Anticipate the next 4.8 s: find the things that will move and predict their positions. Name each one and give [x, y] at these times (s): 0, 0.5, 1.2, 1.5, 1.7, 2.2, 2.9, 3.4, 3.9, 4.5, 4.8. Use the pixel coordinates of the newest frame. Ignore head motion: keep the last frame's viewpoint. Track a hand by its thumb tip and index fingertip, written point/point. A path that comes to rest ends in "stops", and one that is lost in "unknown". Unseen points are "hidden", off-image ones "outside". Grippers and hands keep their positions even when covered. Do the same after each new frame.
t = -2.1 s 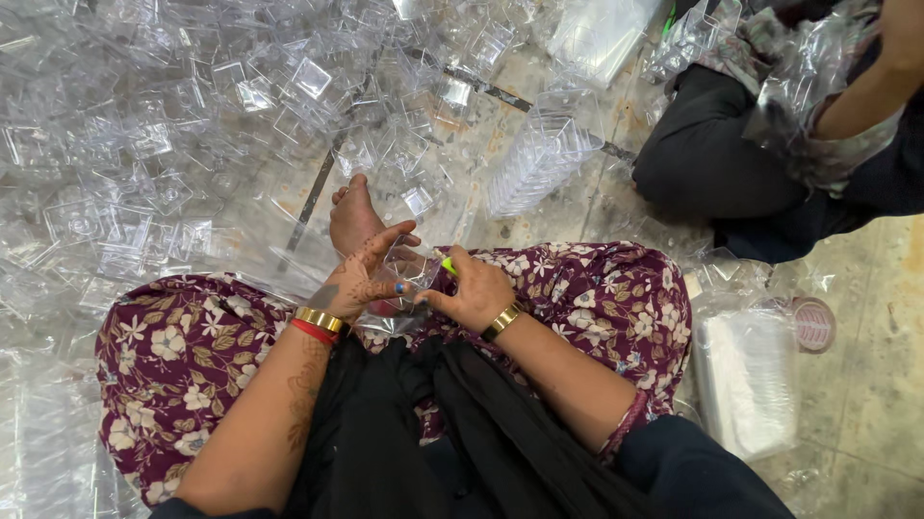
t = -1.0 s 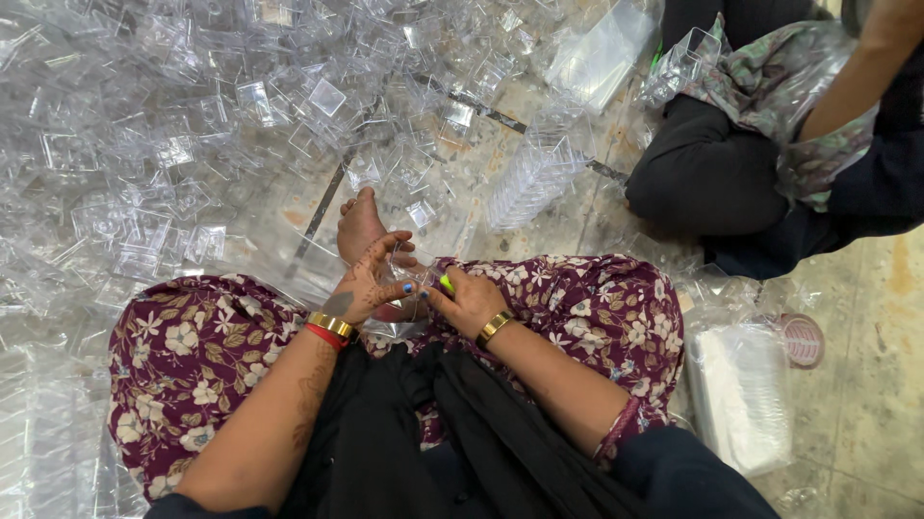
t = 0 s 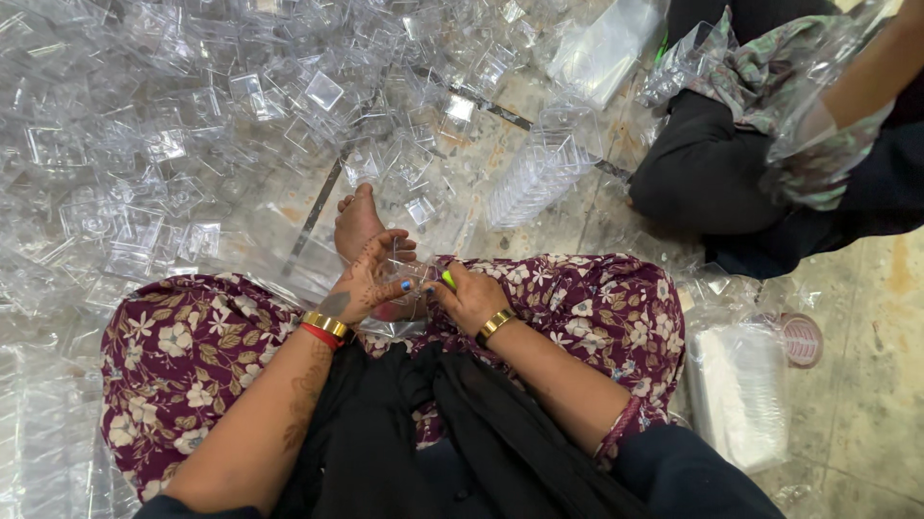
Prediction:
lime green cutter: [448, 278] [447, 273] [469, 254] [468, 259] [475, 257] [463, 262] [476, 269] [475, 270] [454, 310] [465, 293] [457, 273]
clear square plastic cup: [407, 283] [403, 282] [380, 261] [439, 242] [450, 240] [441, 231] stops
clear square plastic cup: [420, 211] [420, 211] [420, 211] [420, 211] [420, 211] [420, 211] [412, 194] [405, 182] [422, 315] [414, 285] [409, 300]
left hand: [411, 284]/[408, 232] [412, 279]/[406, 224] [398, 251]/[367, 201] [440, 255]/[430, 209] [439, 261]/[436, 232] [412, 242]/[419, 212] [429, 181]/[420, 176] [418, 168]/[420, 155] [410, 314]/[405, 289] [406, 277]/[399, 244] [376, 251]/[427, 279]
right hand: [427, 285]/[454, 285] [430, 271]/[441, 280] [452, 253]/[454, 264] [448, 256]/[450, 264] [454, 256]/[457, 262] [441, 260]/[445, 267] [462, 267]/[477, 279] [461, 270]/[475, 275] [428, 338]/[430, 278] [441, 294]/[446, 267] [452, 281]/[447, 265]

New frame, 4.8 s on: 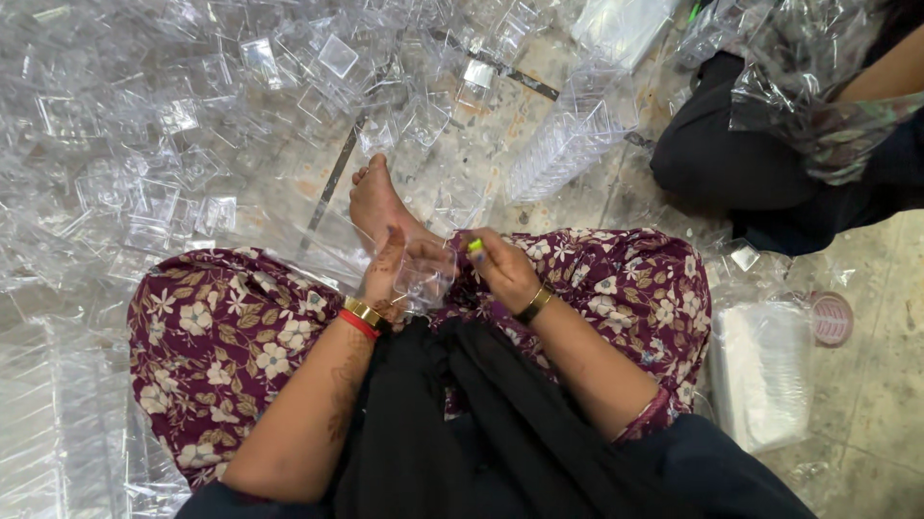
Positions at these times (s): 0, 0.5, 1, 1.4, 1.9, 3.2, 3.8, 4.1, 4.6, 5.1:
lime green cutter: [475, 248] [463, 282] [474, 287] [466, 269] [472, 265] [482, 241] [494, 229] [481, 231] [459, 235] [466, 231]
clear square plastic cup: [426, 275] [425, 306] [428, 286] [428, 270] [426, 256] [417, 185] [458, 205] stops
left hand: [393, 225]/[444, 254] [376, 160]/[397, 173] [422, 243]/[444, 258] [401, 228]/[425, 237] [390, 222]/[415, 211] [435, 199]/[415, 201] [467, 216]/[439, 204] [460, 222]/[435, 205] [459, 212]/[429, 205] [461, 225]/[436, 213]
right hand: [470, 256]/[465, 240] [448, 327]/[456, 278] [453, 303]/[467, 290] [442, 292]/[466, 270] [447, 267]/[472, 270] [470, 240]/[466, 241] [490, 224]/[477, 236] [471, 238]/[456, 241] [462, 238]/[452, 251] [474, 235]/[464, 250]

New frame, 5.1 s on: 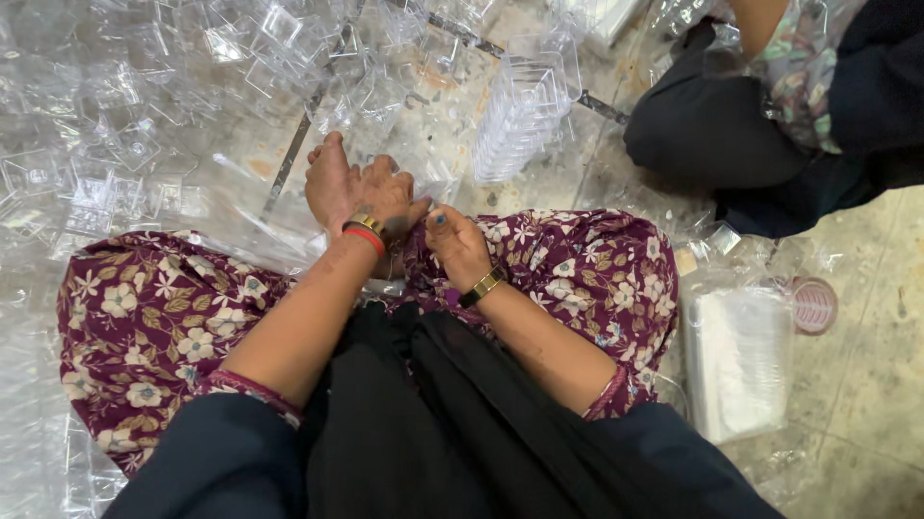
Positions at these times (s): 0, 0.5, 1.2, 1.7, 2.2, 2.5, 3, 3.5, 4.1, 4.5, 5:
lime green cutter: [430, 213] [437, 209] [431, 208] [430, 209] [426, 238] [430, 250] [423, 254] [424, 266] [425, 260] [433, 247] [428, 248]
clear square plastic cup: [419, 180] [398, 158] [413, 167] stops
clear square plastic cup: hidden hidden hidden [285, 115] [389, 252] [386, 250] [382, 253] [390, 254] [385, 253] [380, 241] [384, 240]
left hand: [429, 206]/[405, 193] [411, 168]/[392, 153] [328, 131]/[302, 84] [311, 130]/[290, 129] [353, 239]/[370, 216] [338, 235]/[367, 200] [371, 271]/[364, 213] [351, 211]/[379, 217] [351, 216]/[381, 222] [335, 229]/[363, 202] [392, 256]/[370, 207]
right hand: [436, 216]/[429, 232] [439, 215]/[432, 235] [433, 218]/[427, 237] [431, 218]/[426, 234] [406, 244]/[421, 244] [403, 265]/[431, 249] [396, 280]/[427, 254] [399, 277]/[426, 270] [397, 283]/[427, 259] [403, 259]/[436, 247] [400, 264]/[430, 252]

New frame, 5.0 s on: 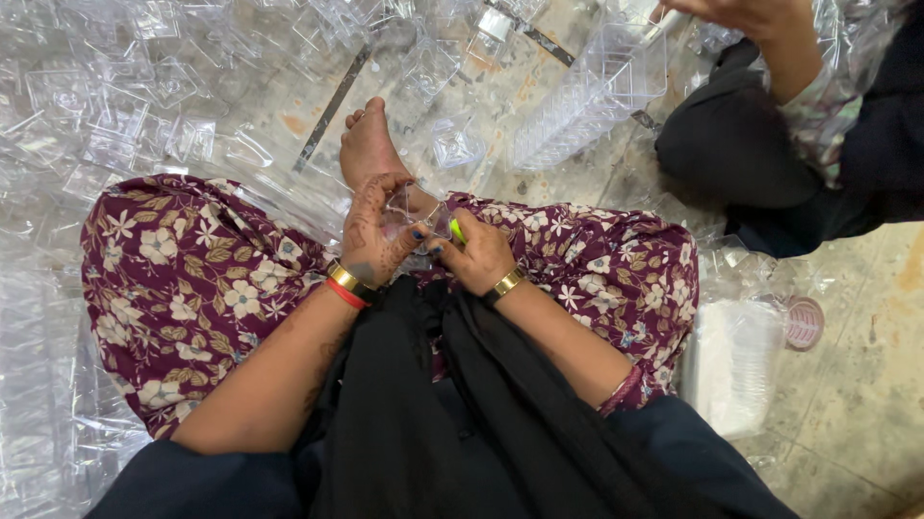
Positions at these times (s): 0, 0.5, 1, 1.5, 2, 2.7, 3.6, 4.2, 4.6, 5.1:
lime green cutter: [456, 229] [471, 219] [453, 230] [456, 228] [461, 222] [464, 224] [460, 223] [454, 228] [430, 267] [429, 272]
clear square plastic cup: [416, 215] [427, 219] [409, 227] [414, 224] [417, 215] [422, 221] [419, 217] [410, 206] [441, 127] [453, 141]
left hand: [429, 231]/[407, 180] [398, 186]/[408, 184] [383, 188]/[407, 187] [389, 191]/[419, 187] [419, 221]/[421, 176] [408, 213]/[430, 188] [414, 222]/[398, 189] [422, 210]/[394, 172] [457, 129]/[422, 124] [434, 94]/[431, 60]
right hand: [429, 242]/[456, 233] [440, 228]/[461, 221] [428, 242]/[446, 231] [442, 222]/[439, 241] [434, 234]/[461, 229] [438, 232]/[463, 228] [429, 242]/[461, 224] [434, 225]/[450, 235] [412, 276]/[431, 273] [413, 285]/[439, 279]

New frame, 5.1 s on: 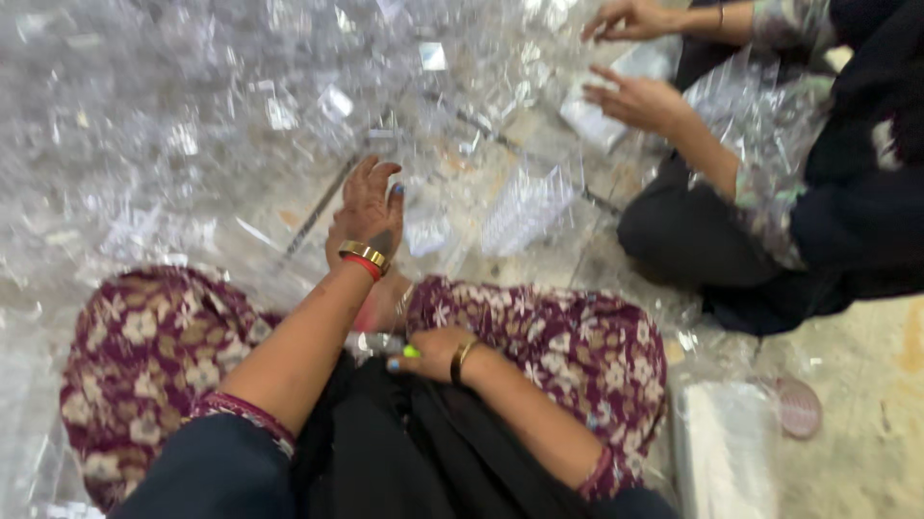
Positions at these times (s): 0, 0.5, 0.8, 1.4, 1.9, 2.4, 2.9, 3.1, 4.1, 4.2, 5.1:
lime green cutter: [410, 352] [416, 350] [435, 305] [433, 321] [418, 307] [412, 324] [418, 324] [442, 297] [467, 285] [471, 284] hidden
clear square plastic cup: hidden [353, 169] [336, 280] [387, 311] [387, 309] [386, 302] [385, 315] [402, 310] [433, 283] [435, 283] [410, 303]
left hand: [412, 192]/[409, 165] [375, 184]/[368, 174] [341, 289]/[328, 262] [340, 276]/[387, 274] [364, 289]/[378, 275] [352, 278]/[367, 269] [379, 280]/[389, 279] [368, 310]/[394, 262] [422, 289]/[408, 231] [425, 292]/[412, 235] [402, 279]/[383, 217]
right hand: [392, 365]/[421, 359] [399, 363]/[424, 358] [407, 326]/[420, 295] [409, 318]/[410, 295] [384, 347]/[418, 302] [391, 327]/[418, 319] [400, 330]/[408, 310] [424, 292]/[431, 302] [446, 292]/[464, 282] [449, 291]/[469, 279] [456, 282]/[464, 297]

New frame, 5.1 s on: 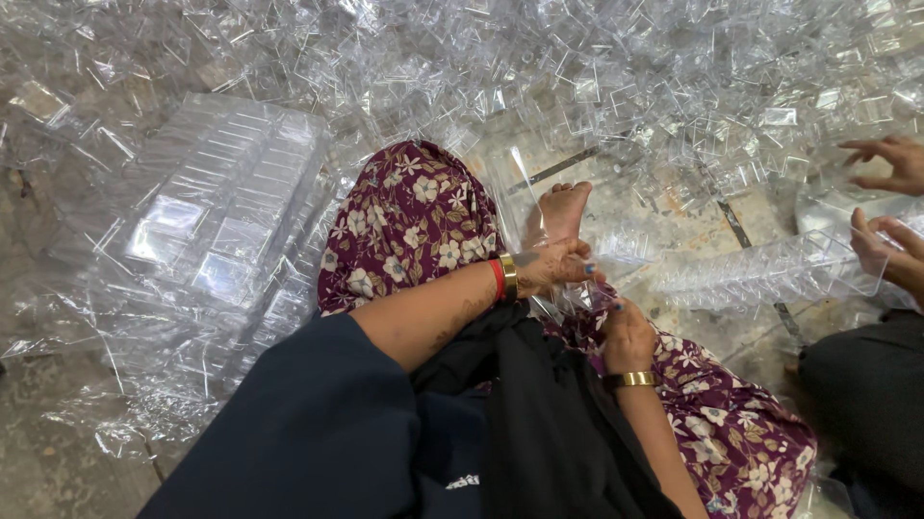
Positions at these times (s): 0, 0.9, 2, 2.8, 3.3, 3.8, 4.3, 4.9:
lime green cutter: hidden [608, 310] [602, 310] [602, 311] [581, 316] [578, 307] [575, 299] [560, 318]
clear square plastic cup: [580, 293] [582, 285] [581, 283] [582, 292] [551, 284] [556, 235] [602, 239] [614, 257]
left hand: [597, 270]/[597, 210] [598, 294]/[596, 255] [592, 308]/[605, 255] [598, 283]/[609, 244] [572, 295]/[595, 237] [579, 265]/[589, 204] [617, 265]/[616, 246] [561, 162]/[560, 119]
right hand: [618, 300]/[606, 317] [598, 300]/[605, 315] [590, 303]/[593, 315] [590, 302]/[590, 312] [572, 304]/[575, 320] [582, 294]/[567, 307] [569, 292]/[561, 305] [546, 314]/[558, 321]

